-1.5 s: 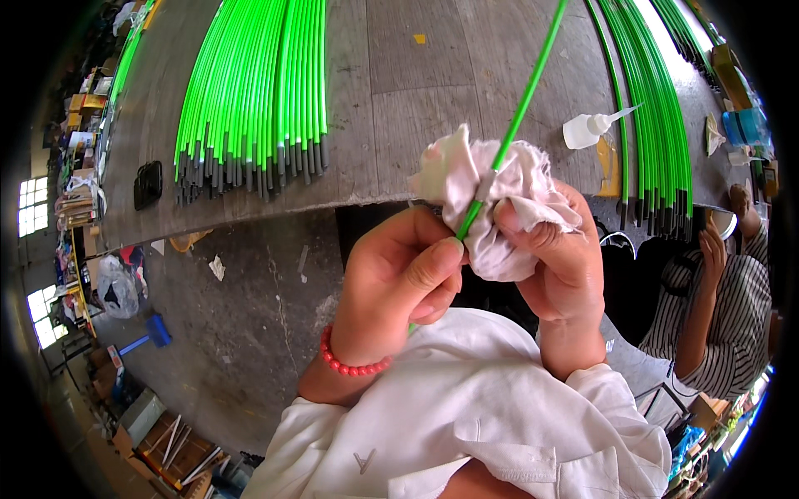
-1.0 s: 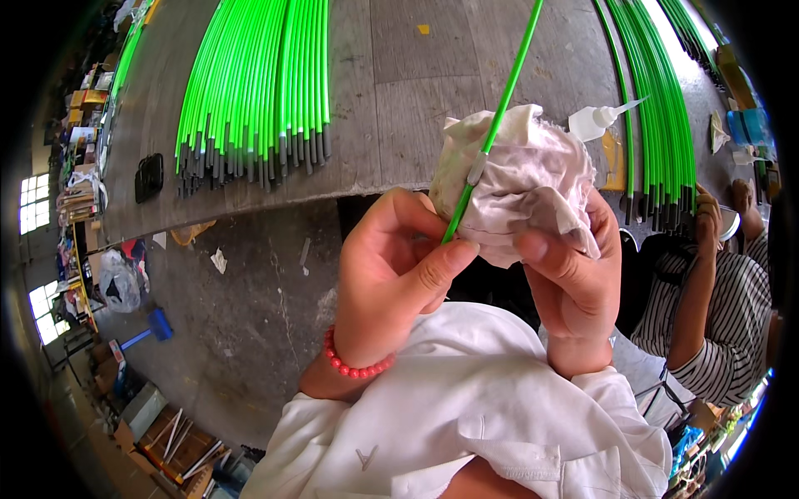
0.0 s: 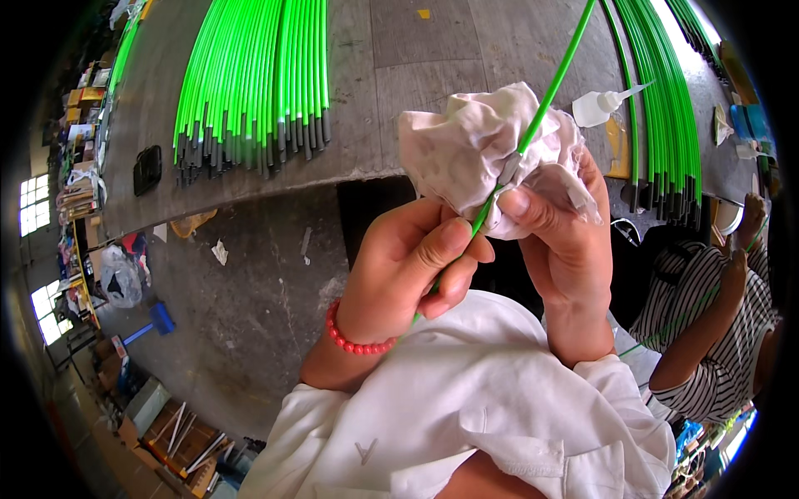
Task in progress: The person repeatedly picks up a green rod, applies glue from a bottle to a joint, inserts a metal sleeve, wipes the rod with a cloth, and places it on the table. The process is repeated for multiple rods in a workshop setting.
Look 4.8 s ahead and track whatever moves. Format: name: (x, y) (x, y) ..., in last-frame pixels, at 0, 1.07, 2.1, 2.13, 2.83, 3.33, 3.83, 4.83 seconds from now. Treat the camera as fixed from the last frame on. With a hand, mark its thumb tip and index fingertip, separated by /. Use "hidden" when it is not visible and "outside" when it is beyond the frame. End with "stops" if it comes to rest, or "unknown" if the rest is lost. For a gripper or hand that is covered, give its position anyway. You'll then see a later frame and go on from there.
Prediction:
green rod with metal sleeve: (509, 170) (355, 49) (465, 4) (460, 5) (338, 92) (479, 109) (518, 97) (531, 84)
pale pink wiping cloth: (493, 156) outside outside outside outside (468, 37) (435, 52) outside
left hand: (461, 220)/(472, 255) (293, 295)/(291, 282) (341, 306)/(339, 300) (347, 313)/(344, 306) (323, 288)/(345, 277) (377, 339)/(379, 326) (419, 306)/(400, 300) (352, 310)/(348, 304)
right hand: (511, 190)/(510, 114) (473, 54)/(480, 35) (388, 63)/(369, 81) (388, 68)/(371, 96) (480, 13)/outside (490, 53)/(496, 64) (542, 117)/(568, 78) (647, 9)/outside

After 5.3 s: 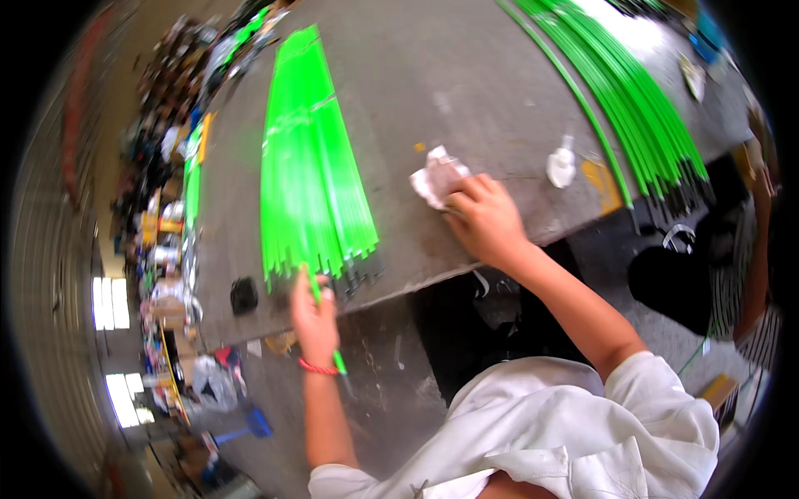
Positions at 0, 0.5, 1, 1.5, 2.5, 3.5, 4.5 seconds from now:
green rod with metal sleeve: (571, 85) (571, 85) (571, 85) (604, 88) (616, 58) (453, 91) (480, 166)
pale pink wiping cloth: (438, 177) (451, 178) (444, 179) (442, 188) (431, 202) (437, 197) (454, 161)
left hand: (326, 293)/(304, 267) (320, 234)/(315, 211) (526, 256)/(537, 240) (630, 226)/(608, 201) (653, 264)/(654, 241) (508, 391)/(533, 382) (494, 358)/(504, 354)
right hand: (458, 218)/(458, 209) (448, 232)/(448, 222) (437, 235)/(438, 229) (445, 229)/(446, 225) (444, 231)/(448, 228) (452, 220)/(450, 205) (497, 174)/(515, 141)

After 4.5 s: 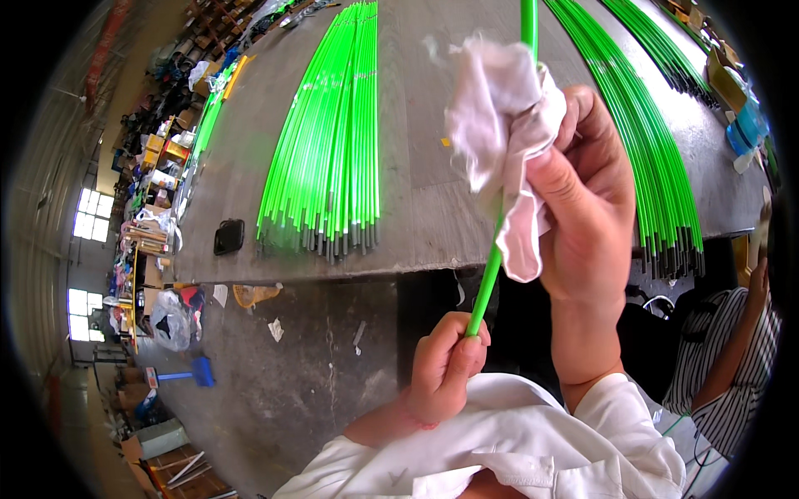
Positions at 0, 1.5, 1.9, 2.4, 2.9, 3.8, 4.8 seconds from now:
green rod with metal sleeve: (518, 156) (507, 166) (505, 218) (477, 272) (430, 267) (486, 249) (508, 258)
pale pink wiping cloth: (506, 137) (442, 203) stops
white glue bottle with nozzle: (572, 195) (572, 195) (572, 195) (572, 195) (572, 195) (623, 241) (615, 269)
left hand: (472, 344)/(481, 345) (457, 344)/(466, 344) (371, 411)/(372, 409) (469, 287)/(482, 232) (425, 262)/(448, 236) (481, 251)/(478, 218) (511, 261)/(495, 260)
right hand: (544, 153)/(559, 138) (475, 244)/(472, 282) (549, 164)/(529, 212) (460, 307)/(457, 345) (571, 225)/(602, 193) (625, 262)/(625, 233) (611, 278)/(628, 270)

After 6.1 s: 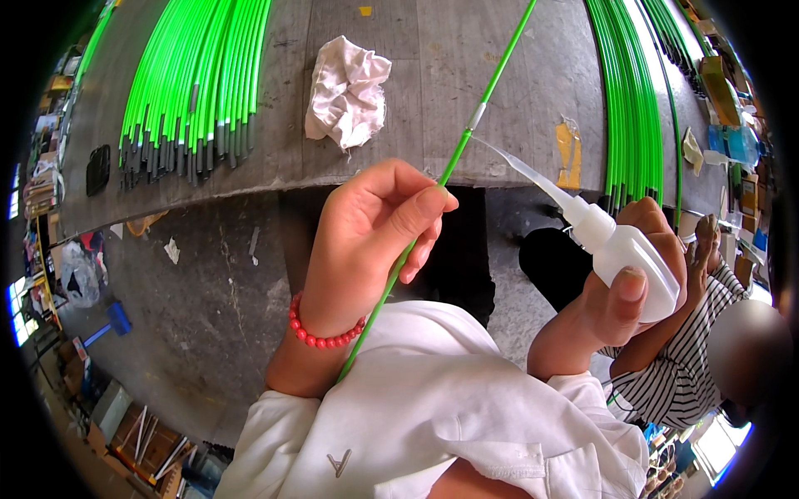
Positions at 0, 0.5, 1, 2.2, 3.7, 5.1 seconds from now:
green rod with metal sleeve: (443, 182) (425, 188) (426, 196) (434, 259) (328, 207) (371, 215)
pale pink wiping cloth: (347, 92) (347, 92) (347, 92) (347, 92) (393, 138) (424, 191)
white glue bottle with nozzle: (624, 259) (624, 197) (555, 117) stops
left hand: (440, 195)/(442, 210) (418, 184)/(431, 207) (413, 213)/(419, 232) (410, 269)/(420, 293) (322, 241)/(325, 226) (377, 265)/(356, 246)
right hand: (623, 277)/(624, 254) (657, 216)/(641, 175) (545, 102)/(554, 84) (467, 217)/(471, 223) (418, 117)/(404, 123) (475, 178)/(438, 160)

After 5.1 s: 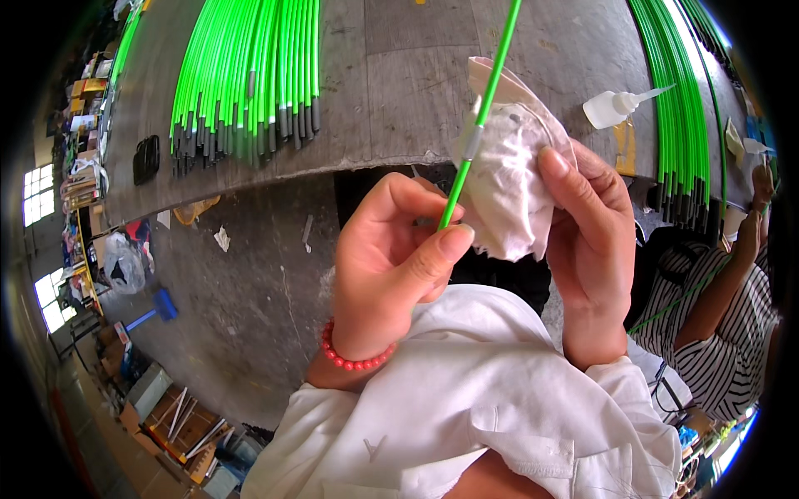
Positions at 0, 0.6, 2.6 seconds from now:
green rod with metal sleeve: (458, 185) (451, 183) (498, 89)
pale pink wiping cloth: (512, 162) (502, 161) outside
left hand: (464, 234)/(442, 215) (455, 226)/(430, 225) (362, 314)/(354, 304)
right hand: (555, 154)/(518, 137) (552, 183)/(511, 145) outside/(532, 10)

